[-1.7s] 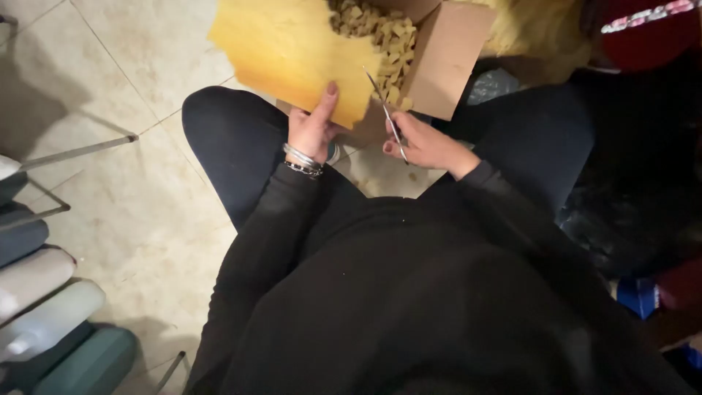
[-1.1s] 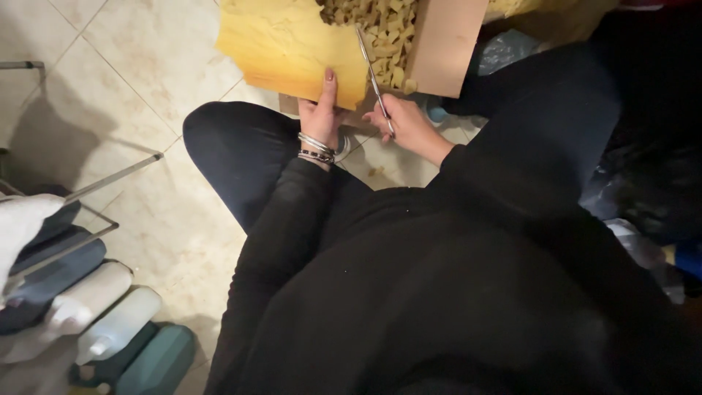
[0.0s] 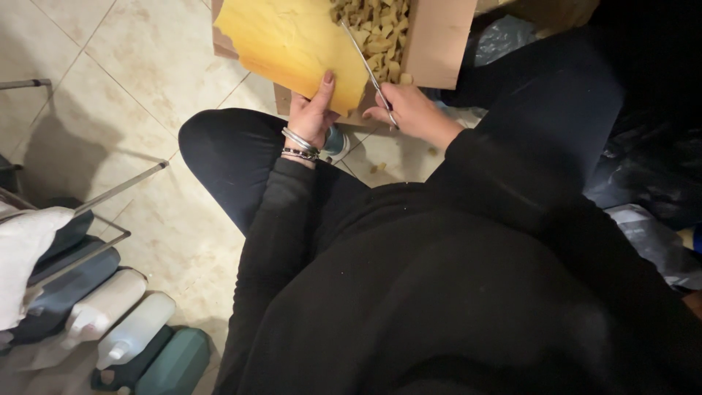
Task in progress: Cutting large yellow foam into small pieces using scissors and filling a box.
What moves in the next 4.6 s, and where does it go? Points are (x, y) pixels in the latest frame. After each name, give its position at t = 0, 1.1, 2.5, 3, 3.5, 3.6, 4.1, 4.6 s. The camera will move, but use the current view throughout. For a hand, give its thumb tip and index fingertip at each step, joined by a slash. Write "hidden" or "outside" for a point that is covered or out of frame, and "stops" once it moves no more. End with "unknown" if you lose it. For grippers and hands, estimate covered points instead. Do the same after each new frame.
yellow foam sheet: (294, 49) (329, 49) (335, 87) (346, 92) (344, 98) (344, 99) (346, 103) (345, 93)
metal scissors: (374, 81) (385, 59) (382, 78) (375, 72) (375, 79) (376, 73) (379, 81) (376, 74)
left hand: (328, 78)/(332, 75) (351, 104)/(347, 87) (299, 69)/(291, 56) (317, 73)/(307, 62) (313, 72)/(304, 65) (314, 72)/(305, 64) (321, 81)/(316, 61) (323, 60)/(314, 47)
right hand: (364, 115)/(386, 111) (368, 103)/(394, 92) (383, 105)/(394, 115) (370, 123)/(396, 100) (367, 120)/(389, 107) (369, 115)/(392, 104) (378, 129)/(396, 89) (378, 113)/(401, 104)

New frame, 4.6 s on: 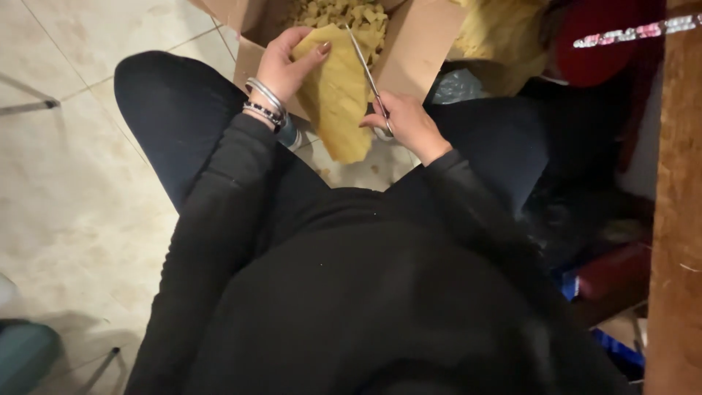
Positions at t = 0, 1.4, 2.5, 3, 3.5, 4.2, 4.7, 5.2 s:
yellow foam sheet: (336, 92) (328, 106) (332, 115) (329, 108) (346, 89) (312, 73) stops
metal scissors: (372, 84) (367, 95) (365, 96) (362, 93) (396, 74) (391, 89) (369, 83) (388, 95)
left hand: (325, 53)/(319, 36) (328, 79)/(335, 68) (334, 85)/(323, 56) (343, 89)/(316, 52) (356, 78)/(328, 21) (328, 70)/(322, 49) (335, 63)/(315, 55) (327, 60)/(306, 56)
right hand: (362, 121)/(386, 120) (365, 142)/(381, 106) (365, 142)/(381, 106) (364, 130)/(388, 123) (372, 85)/(379, 71) (389, 133)/(407, 94) (368, 125)/(391, 112) (382, 136)/(407, 109)

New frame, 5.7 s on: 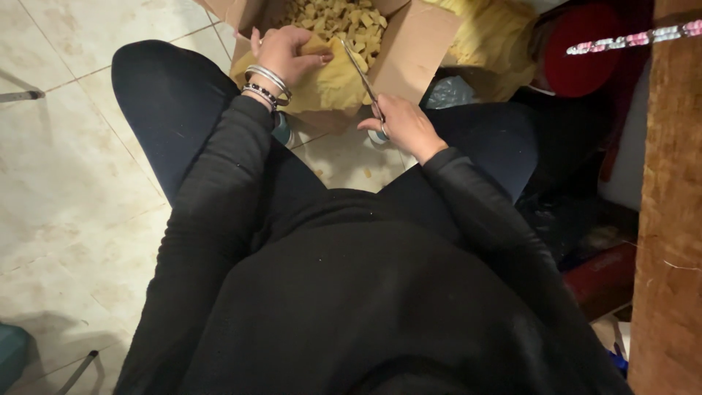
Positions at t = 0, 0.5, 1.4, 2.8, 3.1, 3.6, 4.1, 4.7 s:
metal scissors: (367, 88) (373, 89) (364, 85) (372, 81) (389, 90) (370, 81) (382, 85) (370, 82)
left hand: (329, 57)/(305, 57) (324, 59)/(299, 59) (318, 52)/(315, 43) (323, 55)/(315, 51) (315, 43)/(309, 40) (315, 41)/(314, 40) stops
right hand: (359, 129)/(385, 120) (369, 122)/(386, 124) (355, 124)/(375, 119) (363, 117)/(387, 118) (376, 129)/(406, 110) (355, 118)/(381, 113) (369, 119)/(392, 107) (354, 115)/(379, 114)

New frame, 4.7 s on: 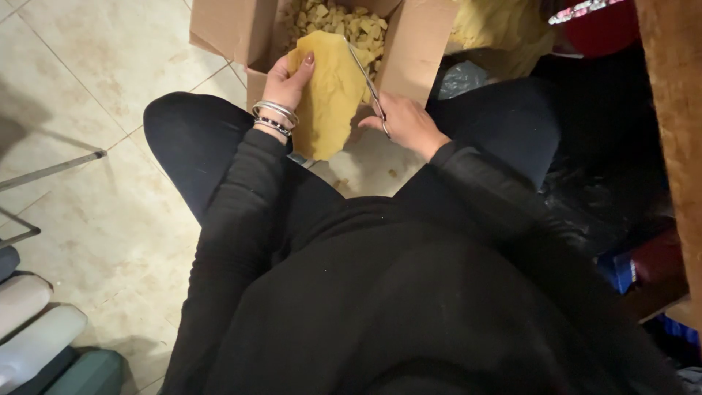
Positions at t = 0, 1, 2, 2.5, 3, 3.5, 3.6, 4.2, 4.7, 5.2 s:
yellow foam sheet: (328, 95) (333, 105) (332, 99) (336, 108) (331, 107) (336, 112) (336, 111) (333, 62) (350, 92) (309, 81)
metal scissors: (371, 89) (371, 91) (372, 90) (366, 93) (371, 91) (361, 94) (360, 91) (396, 46) (394, 50) (380, 99)
left hand: (310, 60)/(310, 61) (328, 75)/(323, 73) (325, 78)/(316, 74) (338, 80)/(333, 76) (337, 80)/(312, 89) (343, 89)/(342, 83) (346, 85)/(317, 93) (362, 79)/(367, 76) (357, 107)/(325, 38) (308, 71)/(300, 58)
right hand: (361, 123)/(386, 117) (364, 131)/(392, 111) (371, 126)/(390, 119) (368, 134)/(386, 112) (376, 127)/(390, 120) (364, 136)/(386, 110) (365, 133)/(387, 115) (381, 68)/(378, 84) (376, 91)/(380, 89) (367, 131)/(391, 112)

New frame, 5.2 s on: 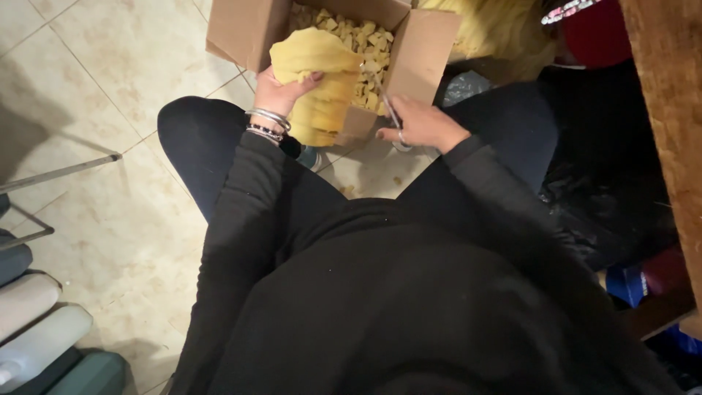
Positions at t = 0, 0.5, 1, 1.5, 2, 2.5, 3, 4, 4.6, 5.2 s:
yellow foam sheet: (318, 87) (330, 95) (329, 101) (335, 100) (330, 102) (342, 109) (343, 104) (343, 121) (337, 130) (336, 133)
metal scissors: (387, 103) (374, 94) (385, 112) (373, 96) (387, 109) (376, 105) (376, 100) (380, 111) (370, 99) (378, 93)
left hand: (318, 77)/(310, 65) (338, 84)/(322, 76) (331, 82)/(314, 75) (333, 87)/(319, 86) (333, 88)/(320, 81) (347, 97)/(338, 88) (341, 93)/(305, 40) (330, 63)/(330, 60) (349, 87)/(326, 66) (339, 72)/(314, 50)
right hand: (375, 135)/(398, 116) (365, 130)/(385, 126) (379, 138)/(390, 132) (365, 130)/(382, 130) (376, 138)/(392, 125) (365, 140)/(391, 132) (375, 137)/(399, 123) (387, 144)/(407, 134) (374, 132)/(386, 128) (370, 120)/(380, 124)

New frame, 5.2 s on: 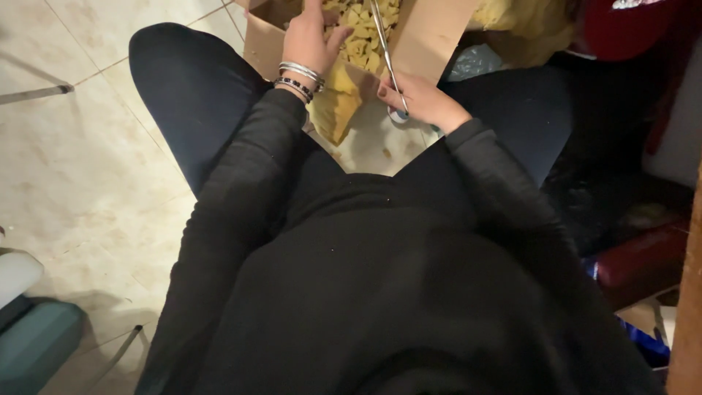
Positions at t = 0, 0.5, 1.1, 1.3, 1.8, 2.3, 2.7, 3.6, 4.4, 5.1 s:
yellow foam sheet: (335, 99) (349, 64) (334, 71) (333, 82) (335, 84) (335, 90) (339, 92) (334, 87) (335, 86) (331, 78)
metal scissors: (388, 61) (400, 35) (400, 73) (376, 70) (369, 62) (379, 67) (372, 62) (369, 68) (375, 71) (376, 65)
left hand: (347, 30)/outside outside (348, 45)/(342, 22) (346, 55)/(349, 35) (345, 52)/(341, 33) (344, 69)/(346, 53) (355, 63)/(349, 55) (347, 70)/(349, 55) (347, 66)/(341, 57) (339, 60)/(333, 47)
right hand: (378, 90)/(384, 97) (380, 64)/(381, 54) (387, 109)/(404, 80) (374, 119)/(387, 77) (369, 106)/(391, 97) (377, 117)/(399, 83) (372, 110)/(398, 85) (373, 116)/(395, 91) (375, 122)/(394, 79) (378, 107)/(402, 92)

